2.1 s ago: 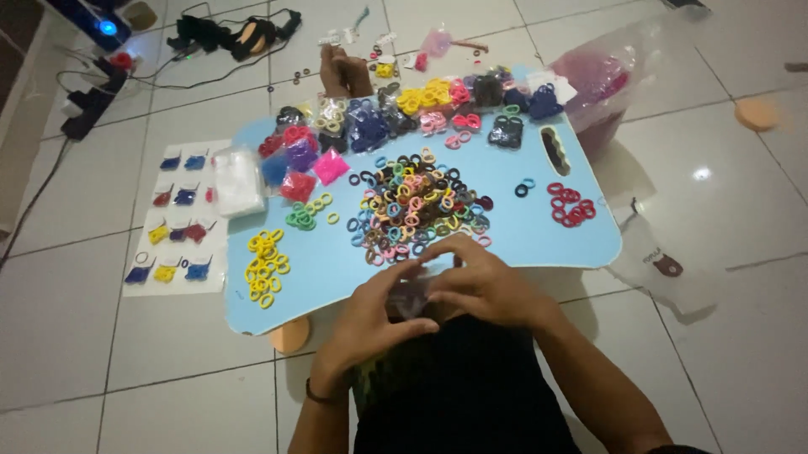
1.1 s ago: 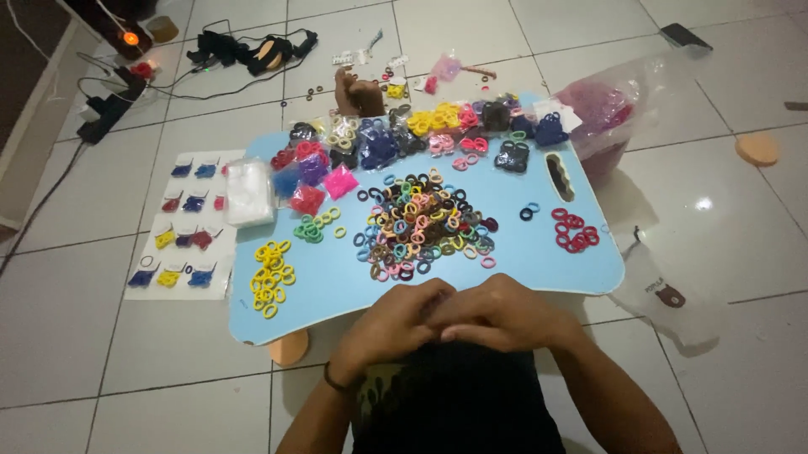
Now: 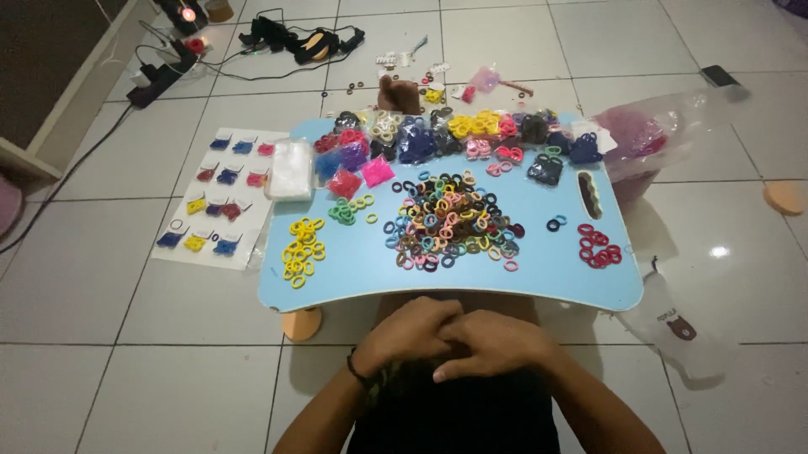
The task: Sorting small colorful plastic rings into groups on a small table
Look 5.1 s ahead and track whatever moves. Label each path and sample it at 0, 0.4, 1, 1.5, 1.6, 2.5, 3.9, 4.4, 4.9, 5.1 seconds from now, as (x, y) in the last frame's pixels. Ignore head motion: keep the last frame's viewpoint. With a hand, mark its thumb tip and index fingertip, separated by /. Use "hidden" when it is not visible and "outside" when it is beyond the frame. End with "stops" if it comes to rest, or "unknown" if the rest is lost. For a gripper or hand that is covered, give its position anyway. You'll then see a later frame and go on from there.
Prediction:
small clear plastic bag: hidden hidden hidden (452, 184) (456, 167) (460, 160) (458, 156) (471, 152) (464, 168) (453, 179)
left hand: (450, 347)/(450, 330) (453, 356)/(450, 337) (456, 356)/(469, 326) (475, 207)/(454, 180) (468, 182)/(456, 158) (460, 182)/(455, 155) (455, 169)/(453, 148) (472, 170)/(464, 135) (401, 178)/(391, 154) (442, 188)/(438, 169)
right hand: (441, 378)/(458, 360) (444, 382)/(467, 366) (448, 373)/(457, 368) (472, 192)/(473, 143) (459, 182)/(458, 132) (452, 163)/(465, 121) (464, 143)/(463, 136) (448, 158)/(473, 118) (446, 171)/(469, 124) (428, 196)/(445, 149)

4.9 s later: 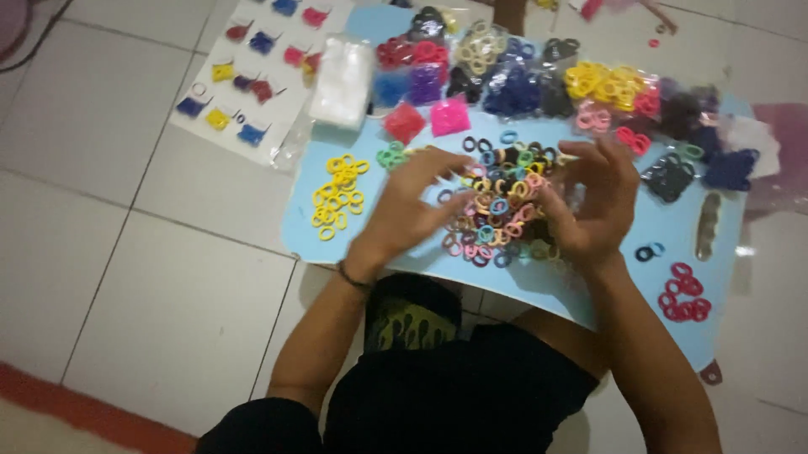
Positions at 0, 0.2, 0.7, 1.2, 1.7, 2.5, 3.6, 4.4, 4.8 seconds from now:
small clear plastic bag: (564, 195) (543, 210) (530, 189) (516, 194) (531, 180) (541, 180) (551, 181) (524, 178) (527, 164)
yellow ring: hidden hidden hidden (335, 169) (466, 151) hidden hidden hidden hidden
yellow ring: hidden hidden hidden hidden hidden (357, 162) hidden (522, 183) (524, 164)
left hand: (475, 196)/(472, 156) (526, 232)/(531, 198) (513, 171)/(512, 168) (341, 179)/(335, 166) (470, 156)/(466, 147) (380, 151)/(373, 151) (556, 166)/(542, 157) (529, 147)/(527, 135) (529, 183)/(519, 157)
right hand: (536, 186)/(602, 137) (498, 204)/(547, 150) (523, 165)/(542, 130) (496, 188)/(509, 160) (502, 182)/(521, 152) (516, 171)/(532, 151) (515, 167)/(532, 152) (528, 186)/(513, 152) (539, 158)/(531, 160)

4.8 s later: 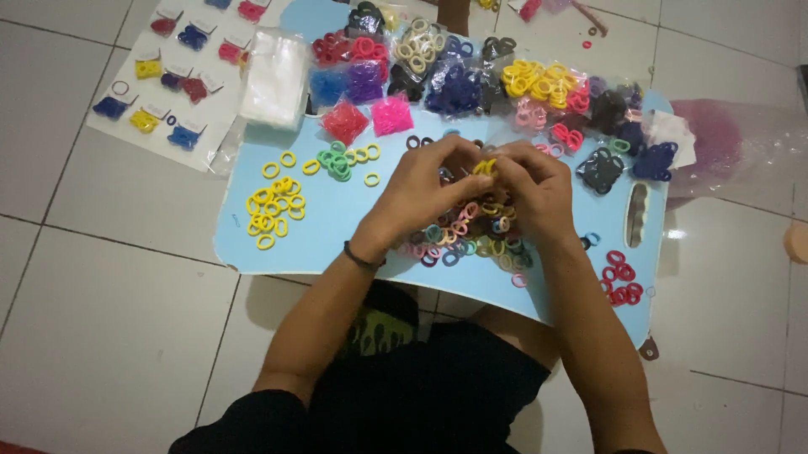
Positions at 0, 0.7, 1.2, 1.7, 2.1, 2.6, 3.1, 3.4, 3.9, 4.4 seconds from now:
small clear plastic bag: (487, 168) (482, 160) (482, 165) (481, 166) (482, 185) (494, 186) (506, 186) (499, 180) (501, 179) (504, 186)
yellow ring: (311, 166) (311, 166) (311, 166) (311, 166) (311, 166) (311, 166) (311, 166) (310, 164) (309, 162) (492, 189)
left hand: (490, 187)/(479, 160) (474, 163)/(472, 153) (474, 170)/(474, 158) (468, 170)/(473, 164) (481, 189)/(488, 180) (496, 194)/(489, 190) (432, 166)/(421, 143) (310, 173)/(301, 170) (305, 167)/(303, 166) (485, 194)/(483, 183)
right hand: (499, 162)/(491, 164) (483, 186)/(493, 166) (498, 169)/(500, 167) (492, 179)/(499, 164) (483, 197)/(484, 177) (467, 219)/(467, 178) (475, 196)/(491, 169) (475, 178)/(495, 157) (479, 174)/(496, 160) (468, 183)/(490, 160)

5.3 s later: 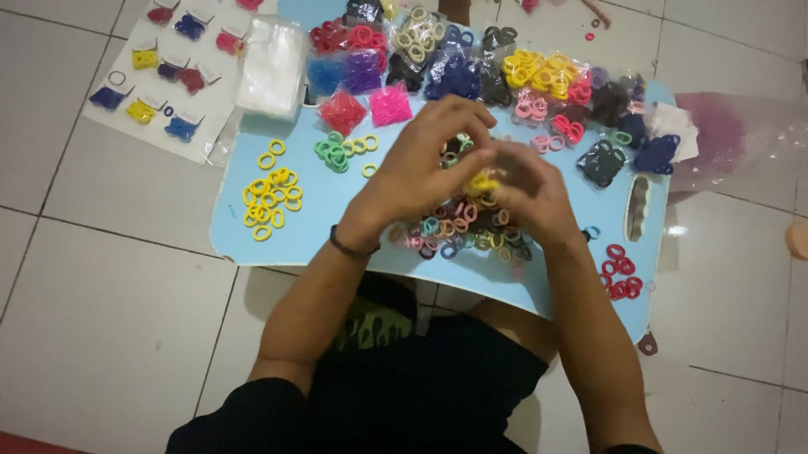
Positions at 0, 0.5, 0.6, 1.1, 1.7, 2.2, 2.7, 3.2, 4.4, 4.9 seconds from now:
small clear plastic bag: (484, 178) (483, 162) (481, 162) (475, 164) (474, 160) (482, 174) (479, 174) (478, 173) (499, 179) (506, 178)
yellow ring: (482, 183) (480, 169) (478, 169) (474, 175) (471, 167) (470, 181) (472, 183) (475, 176) hidden hidden
left hand: (492, 159)/(486, 154) (474, 172)/(475, 161) (472, 168)/(473, 161) (467, 167)/(465, 161) (466, 182)/(462, 164) (467, 187)/(469, 176) (461, 177)/(467, 172) (460, 175)/(467, 167) (283, 168)/(277, 164) (290, 172)/(287, 158)
right hand: (482, 194)/(481, 154) (494, 170)/(494, 163) (493, 169)/(493, 163) (480, 176)/(480, 170) (488, 171)/(485, 163) (476, 184)/(480, 183) (482, 178)/(479, 179) (488, 184)/(489, 158) (485, 183)/(504, 151) (486, 184)/(503, 154)

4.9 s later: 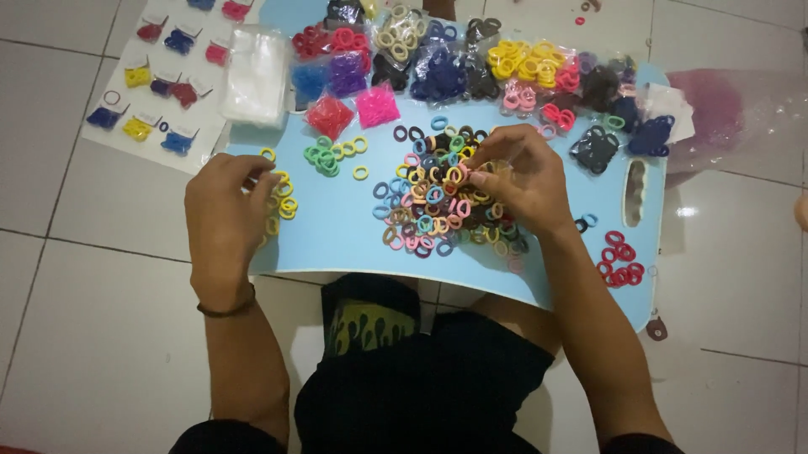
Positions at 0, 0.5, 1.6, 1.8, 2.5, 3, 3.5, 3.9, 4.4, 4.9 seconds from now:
small clear plastic bag: (491, 169) (488, 173) (497, 199) (476, 181) (474, 160) (470, 161) (462, 162) (460, 162) (459, 160) (467, 162)
yellow ring: hidden (426, 163) (470, 185) (476, 188) (474, 164) (470, 168) (460, 169) (457, 168) (457, 170) (466, 167)
left hand: (274, 180)/(270, 166) (429, 170)/(430, 152) (518, 194)/(511, 179) (499, 165)/(483, 161) (468, 162)/(466, 153) (463, 169)/(464, 163) (458, 169)/(460, 157) (448, 173)/(454, 159) (446, 171)/(455, 159) (448, 164)/(458, 154)
right hand: (471, 177)/(486, 144) (461, 186)/(476, 153) (500, 225)/(481, 169) (501, 190)/(481, 157) (484, 165)/(486, 151) (480, 165)/(481, 160) (477, 172)/(480, 159) (467, 179)/(472, 168) (464, 180)/(469, 172) (473, 166)/(476, 156)

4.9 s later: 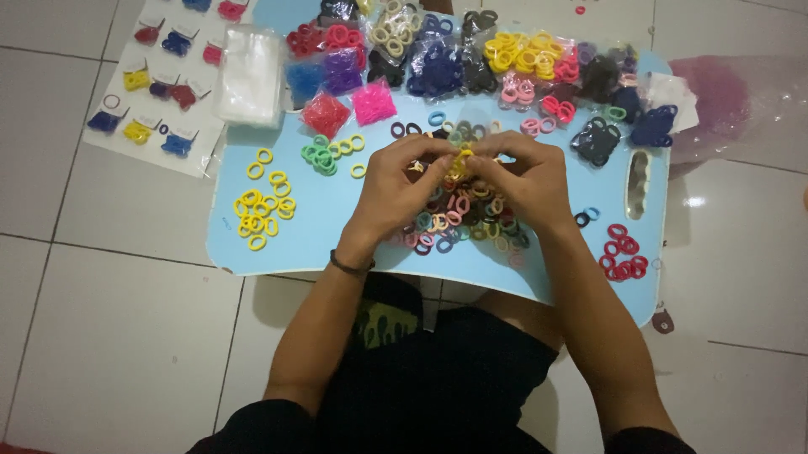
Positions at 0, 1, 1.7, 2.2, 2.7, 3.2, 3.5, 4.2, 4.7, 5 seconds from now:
small clear plastic bag: (463, 155) (462, 157) (492, 143) (493, 155) (490, 161) (481, 161) (478, 169) (460, 185) (460, 171) (458, 169)
yellow ring: hidden hidden hidden hidden hidden hidden hidden hidden (274, 168) (285, 149)
left hand: (444, 157)/(454, 147) (452, 162)/(448, 153) (466, 181)/(474, 148) (479, 171)/(484, 159) (470, 177)/(468, 172) (475, 162)/(459, 138) (476, 177)/(477, 170) (452, 199)/(470, 175) (284, 177)/(273, 169) (290, 153)/(286, 150)
right hand: (470, 160)/(473, 149) (477, 155)/(478, 144) (462, 162)/(491, 103) (460, 166)/(488, 105) (462, 164)/(484, 107) (460, 162)/(469, 129) (458, 176)/(461, 141) (459, 207)/(453, 170) (453, 187)/(454, 154) (455, 185)/(458, 155)

